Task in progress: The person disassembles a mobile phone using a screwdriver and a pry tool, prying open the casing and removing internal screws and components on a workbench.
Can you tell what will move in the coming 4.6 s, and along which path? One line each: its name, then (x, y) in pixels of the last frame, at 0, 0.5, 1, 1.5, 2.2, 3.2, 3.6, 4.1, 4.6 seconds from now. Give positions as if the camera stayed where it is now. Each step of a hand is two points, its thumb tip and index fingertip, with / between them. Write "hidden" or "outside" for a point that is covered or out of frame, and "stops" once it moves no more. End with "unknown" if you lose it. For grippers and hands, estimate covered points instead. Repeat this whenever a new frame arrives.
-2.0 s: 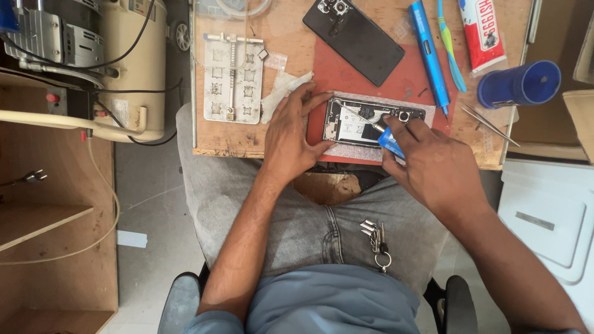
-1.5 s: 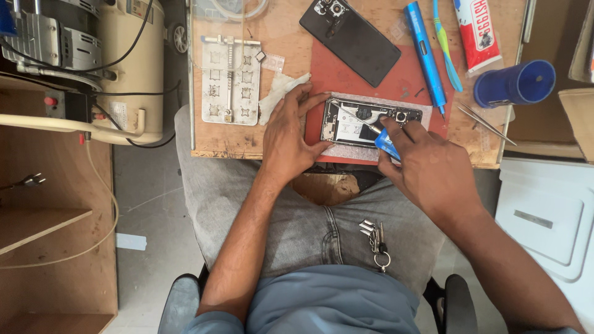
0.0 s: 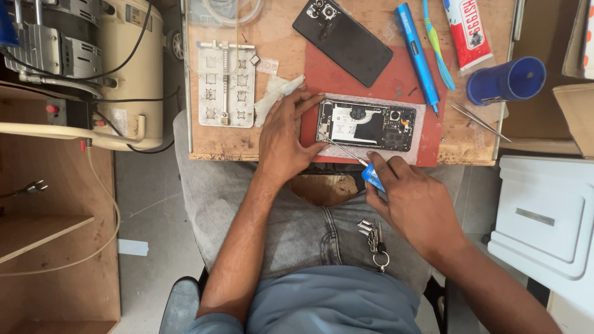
blue-handled rotary pry tool with metal shaft: (371, 173) (380, 172) (386, 164) (392, 161) (403, 164) (405, 160) stops
left hand: (328, 146)/(308, 93) (324, 149)/(320, 99) (310, 151)/(321, 98) (316, 148)/(321, 100) (316, 149)/(325, 102) (312, 146)/(326, 102) stops
right hand: (368, 189)/(375, 154) (380, 185)/(381, 152) (385, 178)/(380, 144) (391, 173)/(384, 143) (403, 176)/(397, 148) (408, 170)/(397, 142) (405, 167)/(392, 140) (407, 168)/(394, 139) (409, 167)/(397, 140)

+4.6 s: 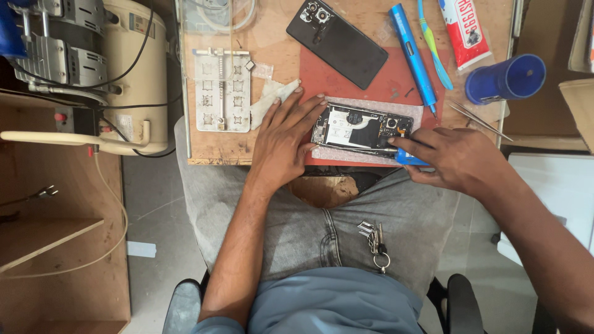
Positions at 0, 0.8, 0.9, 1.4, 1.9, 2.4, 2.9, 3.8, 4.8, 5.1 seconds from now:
blue-handled rotary pry tool with metal shaft: (407, 158) (422, 163) (424, 165) (434, 170) (442, 177) (445, 181) (434, 183) (428, 186) (426, 211) (418, 210)
left hand: (311, 146)/(323, 102) (311, 146)/(323, 102) (310, 146)/(324, 103) (311, 147)/(324, 102) (313, 147)/(326, 103) (312, 148)/(325, 104) (311, 148)/(325, 105) (313, 149)/(325, 105) (364, 166)/(372, 156) (363, 166)/(370, 159)
right hand: (410, 167)/(397, 140) (426, 173)/(417, 147) (426, 175)/(419, 149) (437, 182)/(427, 151) (444, 187)/(436, 156) (447, 192)/(440, 164) (434, 192)/(427, 164) (428, 195)/(421, 166) (421, 215)/(430, 191) (414, 214)/(420, 190)

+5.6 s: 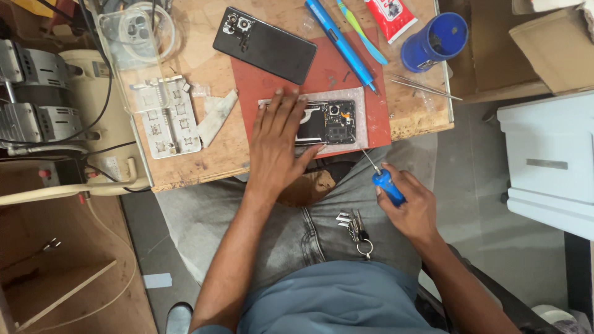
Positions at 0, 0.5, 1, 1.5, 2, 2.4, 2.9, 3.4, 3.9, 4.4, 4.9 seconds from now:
blue-handled rotary pry tool with metal shaft: (385, 183) (381, 188) (384, 187) (383, 187) (381, 185) (379, 185) (377, 184) (382, 182) (377, 187) (367, 185) (356, 190)
left hand: (321, 147)/(303, 102) (322, 148)/(302, 100) (322, 148)/(302, 99) (323, 148)/(302, 101) (322, 148)/(302, 101) (322, 148)/(302, 101) (322, 149)/(302, 100) (321, 150)/(302, 102) (324, 148)/(300, 103) (297, 157)/(283, 109) (301, 154)/(283, 110)
right hand: (380, 189)/(384, 164) (376, 195)/(380, 167) (378, 193)/(383, 166) (376, 195)/(380, 167) (375, 192)/(380, 165) (372, 192)/(376, 164) (371, 191)/(375, 163) (376, 189)/(380, 161) (371, 194)/(376, 167) (362, 192)/(367, 166) (351, 198)/(355, 172)

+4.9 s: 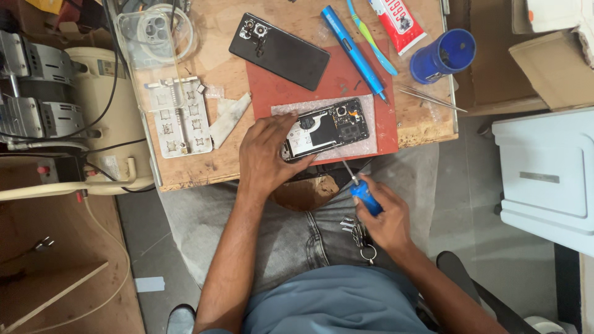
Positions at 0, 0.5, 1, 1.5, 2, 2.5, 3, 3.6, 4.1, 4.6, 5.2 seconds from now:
opened phone body with exposed internals: (321, 129) (324, 129) (325, 128) (324, 128) (324, 129) (325, 124) (320, 128) (304, 117) (301, 127) (316, 131) (319, 131)
blue-handled rotary pry tool with metal shaft: (363, 193) (365, 191) (365, 191) (364, 190) (368, 187) (382, 184) (384, 183) (391, 182) (390, 181) stops
left hand: (310, 155)/(295, 112) (312, 154)/(296, 115) (313, 155)/(295, 115) (312, 155)/(295, 114) (314, 156)/(299, 113) (325, 133)/(305, 109) (322, 140)/(300, 111) (311, 120)/(294, 106) (294, 141)/(250, 101) (310, 160)/(266, 114) (309, 161)/(289, 106)
right hand: (358, 200)/(362, 175) (361, 198)/(366, 173) (361, 198)/(366, 173) (359, 197)/(363, 172) (364, 194)/(367, 169) (378, 189)/(382, 164) (381, 186)/(384, 162) (389, 183)/(391, 160) (388, 184)/(388, 161) (385, 184)/(385, 162) (383, 184)/(383, 162)

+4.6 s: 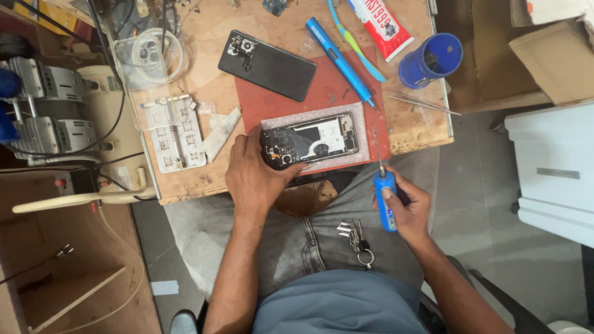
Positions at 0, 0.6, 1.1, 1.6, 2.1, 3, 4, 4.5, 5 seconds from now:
blue-handled rotary pry tool with metal shaft: (385, 187) (384, 187) (382, 187) (382, 187) (366, 228) (353, 229) (350, 200) (366, 228) (345, 231)
metal tweezers: (424, 104) (424, 104) (424, 104) (424, 104) (424, 104) (426, 98) (360, 181) (558, 182) (406, 202)
left hand: (304, 169)/(259, 126) (302, 170)/(278, 119) (302, 163)/(288, 120) (302, 164)/(288, 117) (345, 189)/(342, 158) (364, 198)/(370, 212) (347, 192)/(351, 201) (359, 222)/(360, 231) (356, 201)/(352, 215)
right hand: (383, 191)/(383, 168) (380, 191)/(381, 168) (380, 191)/(380, 168) (379, 191)/(378, 169) (372, 209)/(359, 207) (434, 114)/(442, 95) (366, 190)/(358, 183) (448, 166)/(440, 164) (400, 207)/(390, 199)

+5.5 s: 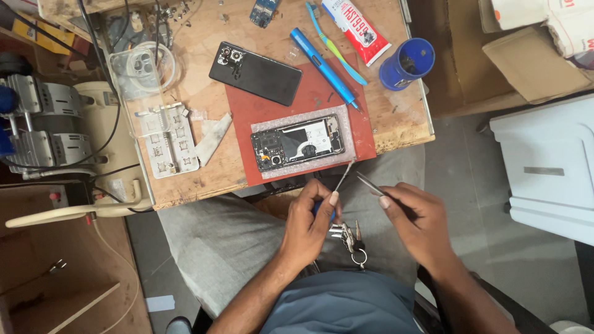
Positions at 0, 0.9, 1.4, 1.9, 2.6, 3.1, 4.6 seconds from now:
blue-handled rotary pry tool with metal shaft: (328, 209) (348, 241) (336, 237) (352, 234) (325, 226) (326, 226) (342, 226)
metal tweezers: (379, 190) (371, 194) (367, 196) (396, 182) (501, 126) (482, 121) (379, 118)
left hand: (336, 194)/(332, 205) (359, 211)/(354, 229) (344, 207)/(346, 228) (355, 209)/(354, 231) (327, 196)/(329, 218) (330, 199)/(330, 222) (347, 205)/(345, 226)
right hand: (383, 199)/(380, 192) (459, 173)/(443, 183) (354, 208)/(346, 200) (373, 184)/(366, 184) (484, 124)/(473, 126) (470, 121)/(476, 121) (372, 169)/(358, 173)

